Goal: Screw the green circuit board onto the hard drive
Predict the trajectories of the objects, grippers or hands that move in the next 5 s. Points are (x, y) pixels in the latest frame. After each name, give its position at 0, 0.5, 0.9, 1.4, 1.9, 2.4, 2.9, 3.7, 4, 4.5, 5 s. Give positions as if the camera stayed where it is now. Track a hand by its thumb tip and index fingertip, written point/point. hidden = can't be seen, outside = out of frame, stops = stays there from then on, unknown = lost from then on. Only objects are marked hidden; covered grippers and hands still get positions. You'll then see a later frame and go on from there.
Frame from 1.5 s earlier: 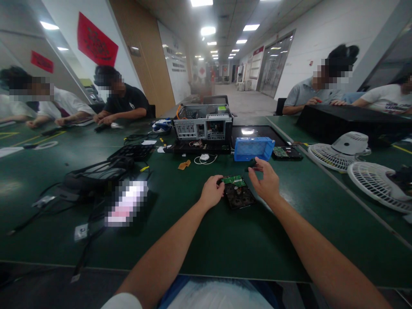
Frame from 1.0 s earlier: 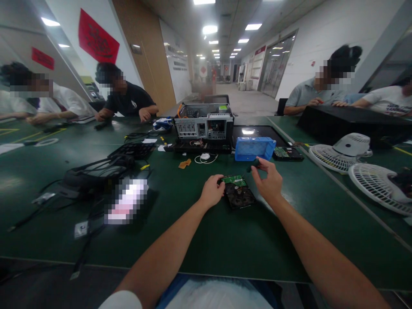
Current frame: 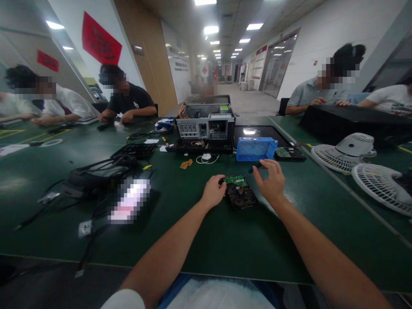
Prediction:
dark-handled screwdriver: (255, 167) (255, 168) (255, 167) (256, 167) (257, 165) (257, 166) (256, 167) (256, 166) (257, 167) (277, 161) (273, 175)
right hand: (255, 168)/(260, 161) (256, 169)/(261, 161) (255, 169)/(261, 160) (255, 168)/(261, 160) (256, 168)/(262, 162) (258, 168)/(262, 161) (258, 169)/(261, 161) (256, 170)/(261, 159) (254, 170)/(264, 158) (273, 164)/(278, 153) (271, 173)/(272, 169)

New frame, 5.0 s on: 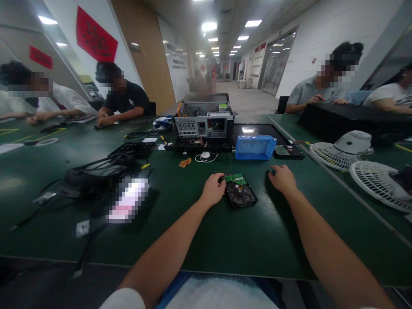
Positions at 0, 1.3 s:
right hand: (271, 171)/(271, 167) (244, 181)/(243, 182)

